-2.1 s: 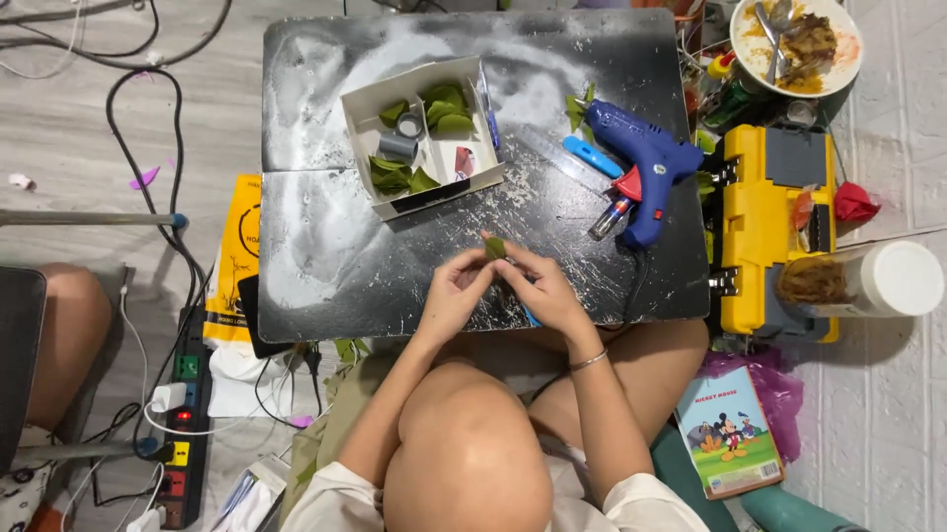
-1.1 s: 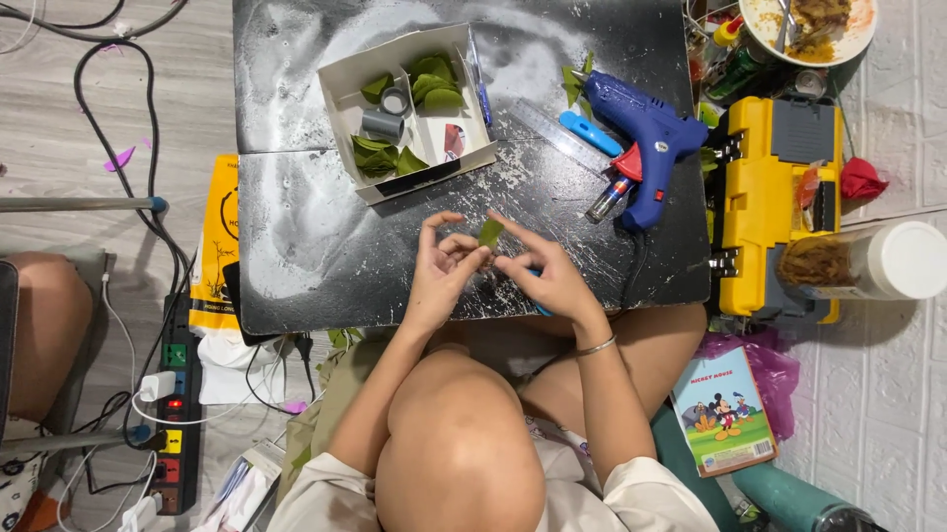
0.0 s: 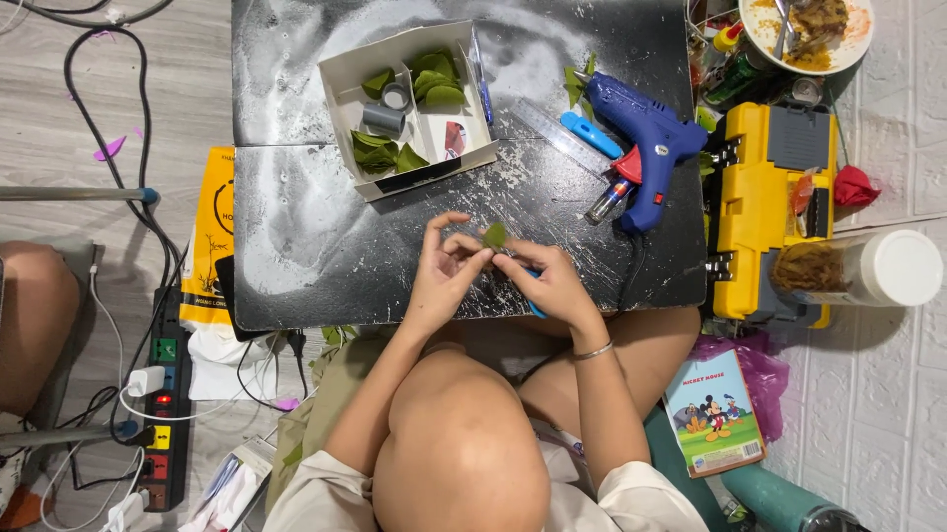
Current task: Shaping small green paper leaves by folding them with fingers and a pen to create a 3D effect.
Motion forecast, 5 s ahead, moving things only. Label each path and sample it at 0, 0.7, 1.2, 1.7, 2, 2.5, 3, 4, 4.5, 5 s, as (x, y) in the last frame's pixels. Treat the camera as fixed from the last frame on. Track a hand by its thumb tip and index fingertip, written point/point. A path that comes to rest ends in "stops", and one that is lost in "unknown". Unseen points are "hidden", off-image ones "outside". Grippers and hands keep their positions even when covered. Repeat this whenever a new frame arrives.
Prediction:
small green paper leaf: (494, 235) (489, 229) (500, 248) (501, 258) (503, 254) (502, 247) (503, 249) (504, 252) stops
right hand: (490, 258)/(479, 235) (521, 244)/(520, 194) (491, 261)/(478, 234) (501, 260)/(484, 233) (501, 257)/(487, 230) (499, 268)/(490, 228) stops

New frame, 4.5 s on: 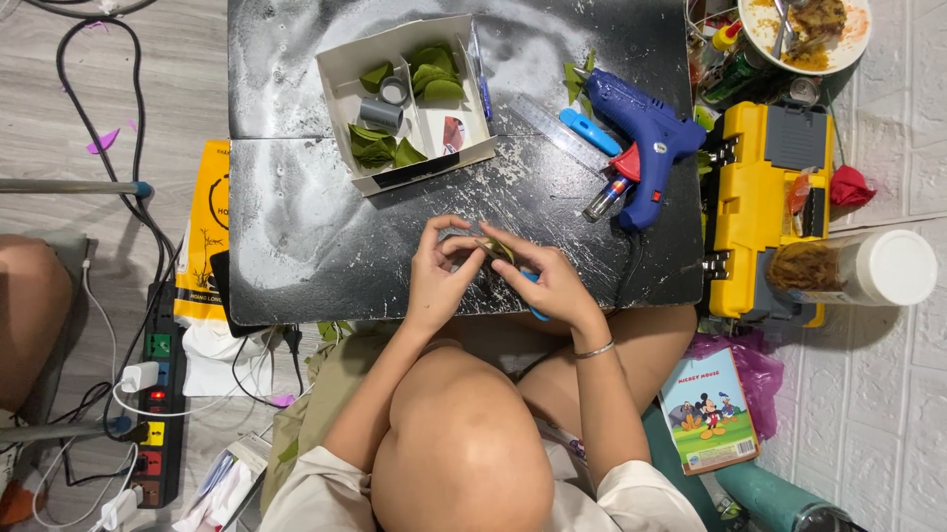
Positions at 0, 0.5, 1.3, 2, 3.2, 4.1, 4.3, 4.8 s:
small green paper leaf: (500, 250) (499, 255) (479, 225) (493, 231) (502, 257) (504, 264) stops
right hand: (494, 264)/(478, 225) (500, 262)/(481, 228) (501, 269)/(498, 216) (512, 251)/(502, 226) (507, 269)/(485, 238) (507, 269)/(484, 237) (507, 269)/(485, 241) (496, 274)/(478, 238)

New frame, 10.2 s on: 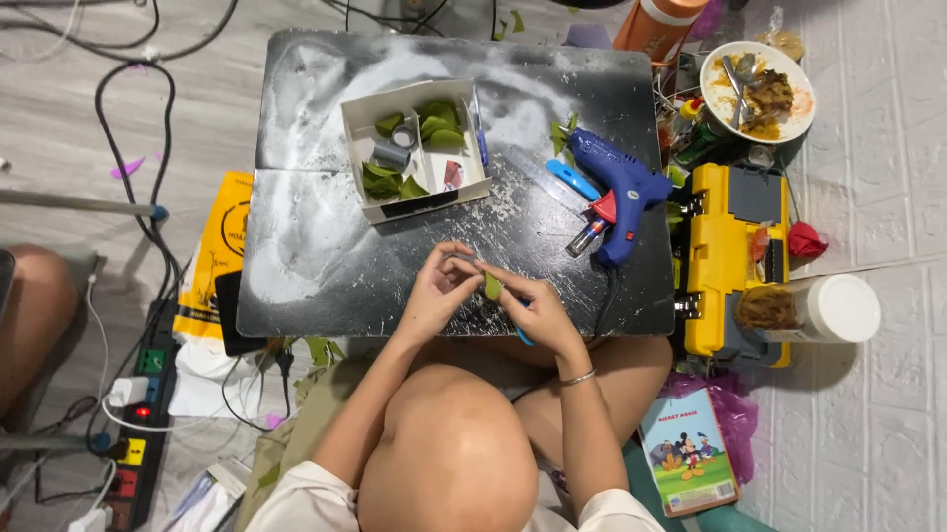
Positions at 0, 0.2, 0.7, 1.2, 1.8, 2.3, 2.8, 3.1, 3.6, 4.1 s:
small green paper leaf: (491, 287) (496, 289) (494, 285) (474, 257) (498, 280) (461, 200) (453, 184) stops
small green paper leaf: hidden hidden hidden hidden hidden hidden (561, 133) (545, 133) (557, 132) (499, 244)
blue-handled scissors: (513, 304) (516, 308) (515, 307) (533, 296) (510, 297) (531, 290) (531, 289) (533, 287) (533, 286) (531, 296)
left hand: (481, 281)/(468, 252) (485, 283)/(475, 252) (481, 280)/(469, 251) (467, 268)/(454, 247) (487, 278)/(472, 255) (444, 206)/(446, 198) (546, 159)/(553, 159) (541, 163)/(541, 158) (539, 149)/(546, 144) (486, 258)/(487, 246)
right hand: (495, 293)/(477, 263) (491, 299)/(476, 264) (493, 295)/(482, 263) (531, 268)/(538, 230) (507, 288)/(493, 264) (521, 266)/(517, 245) (515, 270)/(512, 250) (520, 269)/(516, 250) (520, 269)/(516, 250) (511, 281)/(515, 239)

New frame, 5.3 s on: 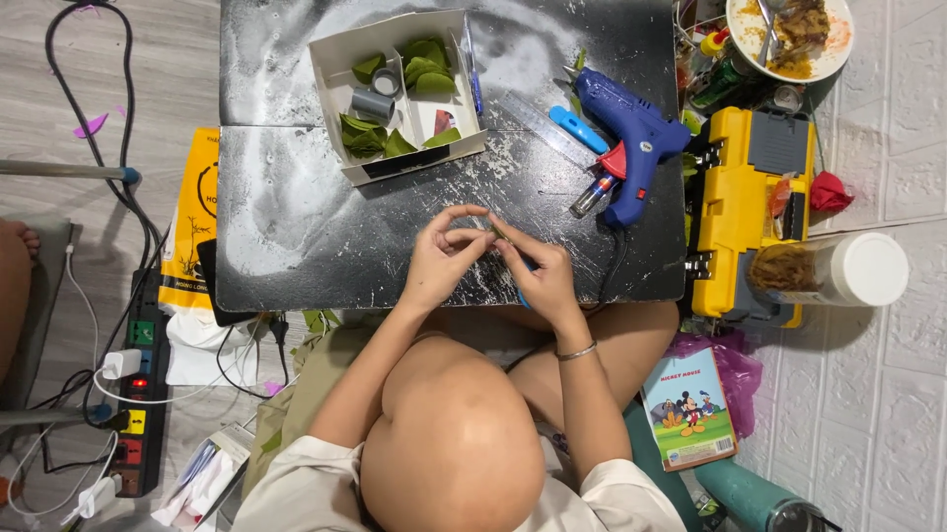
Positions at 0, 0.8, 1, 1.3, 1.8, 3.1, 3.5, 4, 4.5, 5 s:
blue-handled scissors: (516, 267) (540, 269) (519, 268) (518, 268) (519, 268) (530, 265) (518, 269) stops
left hand: (492, 239)/(486, 209) (482, 231)/(482, 213) (487, 233)/(490, 218) (484, 229)/(487, 219) (482, 229)/(487, 222) (483, 228)/(488, 224) (486, 234)/(491, 223) (481, 223)/(483, 205) (474, 221)/(479, 216) (480, 233)/(475, 203)
right hand: (498, 245)/(490, 218) (537, 237)/(552, 197) (497, 253)/(498, 211) (494, 251)/(488, 220) (500, 251)/(487, 218) (529, 242)/(528, 212) (499, 251)/(492, 215) (505, 249)/(487, 220) (502, 251)/(486, 224) (505, 249)/(496, 209)

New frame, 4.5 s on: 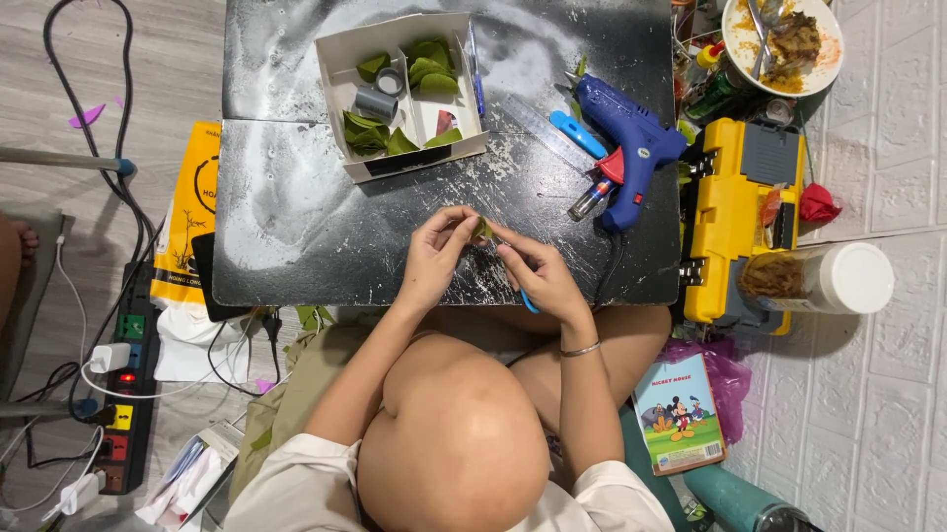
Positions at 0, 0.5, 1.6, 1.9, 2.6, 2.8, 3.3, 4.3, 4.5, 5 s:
small green paper leaf: (482, 229) (495, 229) (487, 220) (494, 243) (497, 249) (499, 234) (484, 220) (484, 231) stops
left hand: (475, 220)/(481, 215) (481, 232)/(477, 202) (473, 229)/(469, 208) (486, 240)/(489, 221) (486, 237)/(493, 263) (491, 239)/(494, 267) (466, 218)/(481, 247) (474, 223)/(482, 216) stops
right hand: (503, 250)/(487, 223) (506, 249)/(497, 209) (497, 261)/(507, 205) (503, 252)/(491, 226) (504, 255)/(493, 228) (512, 250)/(506, 224) (518, 253)/(509, 234) (505, 255)/(490, 228) stops

